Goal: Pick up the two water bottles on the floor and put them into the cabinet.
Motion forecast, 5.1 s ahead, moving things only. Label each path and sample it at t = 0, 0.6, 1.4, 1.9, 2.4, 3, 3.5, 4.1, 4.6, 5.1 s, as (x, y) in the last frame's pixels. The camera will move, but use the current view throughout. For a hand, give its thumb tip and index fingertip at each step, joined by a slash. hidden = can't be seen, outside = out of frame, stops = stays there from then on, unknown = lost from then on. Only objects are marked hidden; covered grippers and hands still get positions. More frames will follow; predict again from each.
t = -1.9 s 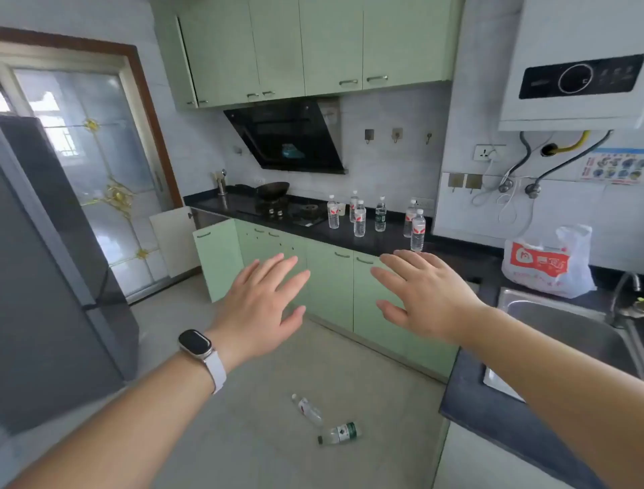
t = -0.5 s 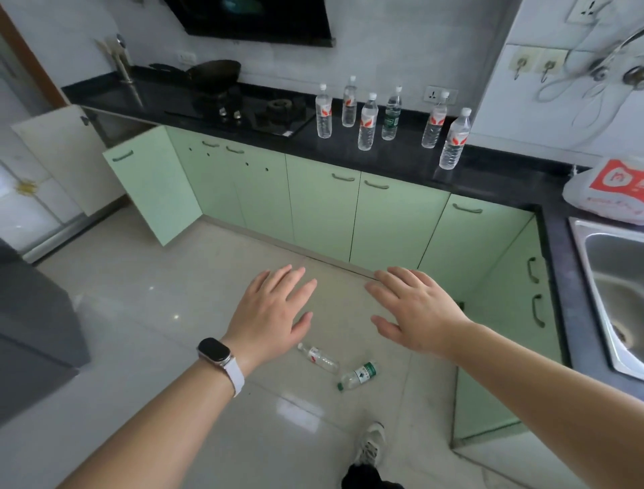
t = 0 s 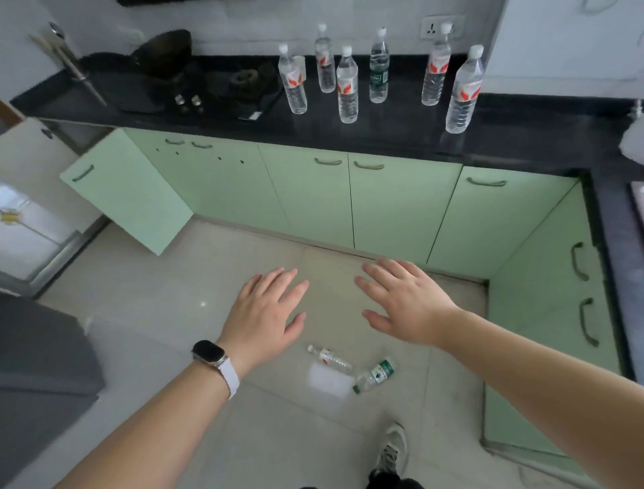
clear water bottle with white cap and red label: (331, 359) (331, 359) (331, 359) (333, 359) (336, 353) (362, 345) (355, 345) (306, 284) (180, 220) (95, 177)
clear water bottle with green cap and green label: (374, 376) (374, 376) (374, 376) (377, 371) (377, 367) (383, 360) (378, 354) (331, 276) (225, 211) (152, 161)
left hand: (297, 313)/(296, 290) (313, 300)/(316, 291) (326, 358)/(330, 346) (321, 362)/(325, 346) (326, 358)/(326, 342) (367, 351)/(363, 334) (360, 350)/(356, 334) (314, 287)/(306, 273) (188, 220)/(178, 205) (109, 176)/(91, 165)
right hand: (368, 311)/(367, 283) (364, 323)/(372, 306) (362, 379)/(370, 366) (374, 390)/(369, 374) (375, 380)/(372, 363) (376, 367)/(386, 356) (369, 360)/(381, 351) (321, 283)/(337, 268) (212, 221)/(229, 202) (136, 169)/(153, 150)

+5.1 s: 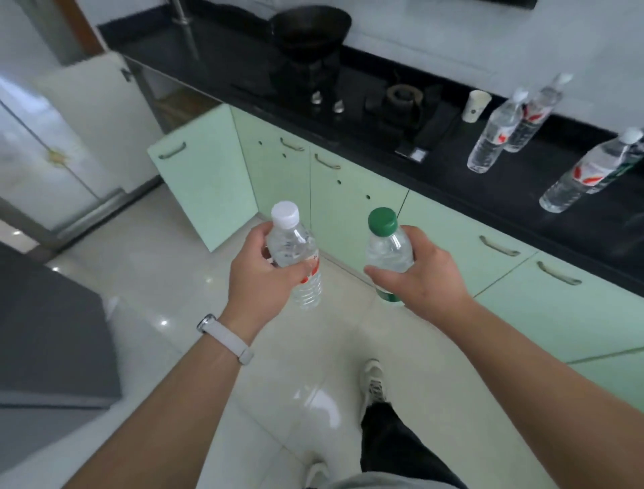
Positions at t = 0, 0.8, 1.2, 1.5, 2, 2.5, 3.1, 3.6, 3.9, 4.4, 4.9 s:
clear water bottle with white cap and red label: (296, 257) (250, 143) (157, 142) (47, 137) outside outside (10, 50) (26, 40) (53, 42) (82, 35) (117, 52)
clear water bottle with green cap and green label: (388, 256) (314, 110) (226, 114) (131, 107) (74, 94) (59, 53) (56, 36) (53, 30) (79, 37) (117, 43) (138, 56)
left hand: (317, 262)/(287, 228) (262, 148)/(229, 122) (172, 143)/(133, 123) (66, 136)/(26, 120) (9, 107)/outside (9, 61)/outside (21, 51)/(5, 40) (32, 37)/(31, 33) (57, 42)/(57, 34) (88, 36)/(88, 29) (119, 53)/(123, 48)
right hand: (368, 268)/(389, 234) (302, 114)/(310, 97) (211, 120)/(220, 105) (110, 111)/(124, 96) (53, 98)/(62, 83) (40, 52)/(51, 43) (40, 37)/(49, 26) (34, 28)/(50, 19) (60, 33)/(81, 27) (101, 38)/(119, 35) (127, 53)/(143, 51)

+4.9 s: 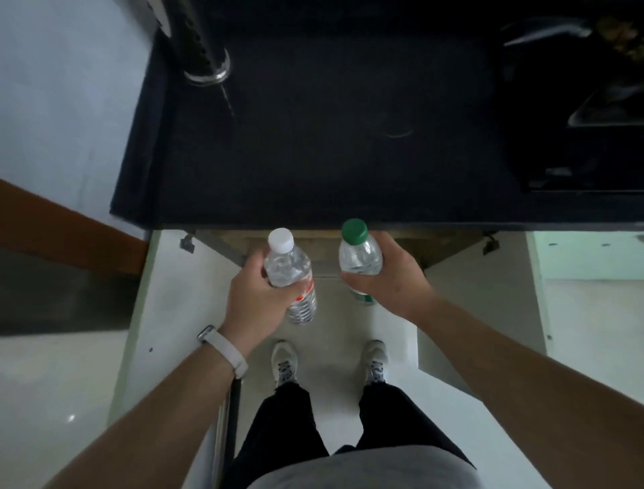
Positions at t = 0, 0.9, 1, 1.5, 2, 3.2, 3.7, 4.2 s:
clear water bottle with white cap and red label: (292, 277) (340, 267) (344, 268) (351, 259) (355, 230) (350, 219) (325, 207) (286, 176)
clear water bottle with green cap and green label: (360, 261) (372, 271) (371, 269) (376, 259) (387, 236) (386, 211) (369, 204) (330, 177)
left hand: (309, 282)/(288, 256) (347, 271)/(338, 254) (351, 270)/(341, 254) (356, 255)/(351, 238) (363, 218)/(359, 202) (357, 232)/(350, 212) (333, 217)/(324, 201) (298, 188)/(287, 171)
right hand: (344, 275)/(359, 242) (364, 273)/(374, 261) (363, 269)/(372, 255) (371, 253)/(379, 240) (386, 225)/(395, 213) (370, 226)/(390, 207) (355, 215)/(374, 198) (320, 191)/(337, 177)

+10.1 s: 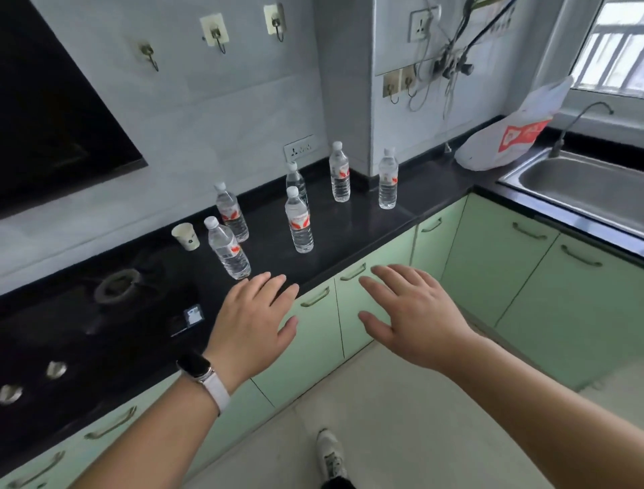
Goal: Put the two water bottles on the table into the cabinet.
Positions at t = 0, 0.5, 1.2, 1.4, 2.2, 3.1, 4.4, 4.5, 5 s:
clear water bottle with white cap and red label: (228, 249) (228, 249) (226, 247) (226, 249) (216, 265) outside hidden hidden hidden
clear water bottle with white cap and red label: (299, 221) (299, 221) (299, 221) (298, 219) (283, 226) (183, 388) outside outside outside
left hand: (291, 315)/(288, 290) (242, 267)/(236, 264) (239, 249)/(223, 247) (243, 246)/(223, 247) (231, 259)/(211, 259) outside unknown
right hand: (365, 313)/(369, 285) (314, 245)/(321, 230) (299, 228)/(312, 213) (295, 226)/(302, 208) (281, 231)/(277, 215) (193, 410)/(169, 386) outside outside outside

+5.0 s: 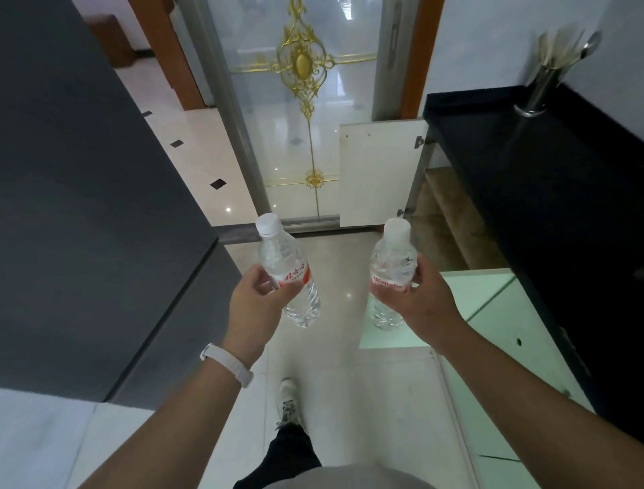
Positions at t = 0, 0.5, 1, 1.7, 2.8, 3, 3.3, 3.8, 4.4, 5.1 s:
clear water bottle with white cap and red label: (289, 271) (240, 186) (273, 155) (354, 109) (398, 130) (404, 137) (412, 157) (423, 193) (443, 172) (458, 169)
clear water bottle with white cap and red label: (391, 274) (306, 187) (325, 161) (399, 123) (420, 144) (425, 154) (430, 175) (434, 205) (451, 191) (469, 187)
left hand: (298, 284)/(288, 265) (248, 193)/(241, 179) (278, 163)/(274, 150) (355, 118)/(356, 108) (394, 134)/(398, 132) (400, 139)/(404, 140) (409, 160)/(414, 159) (420, 198)/(425, 193) (441, 176)/(445, 170) (458, 173)/(465, 164)
right hand: (369, 287)/(390, 260) (288, 197)/(309, 176) (311, 167)/(327, 153) (387, 126)/(401, 121) (411, 141)/(429, 149) (415, 151)/(432, 159) (420, 173)/(434, 179) (425, 203)/(440, 206) (443, 189)/(458, 189) (461, 183)/(478, 183)

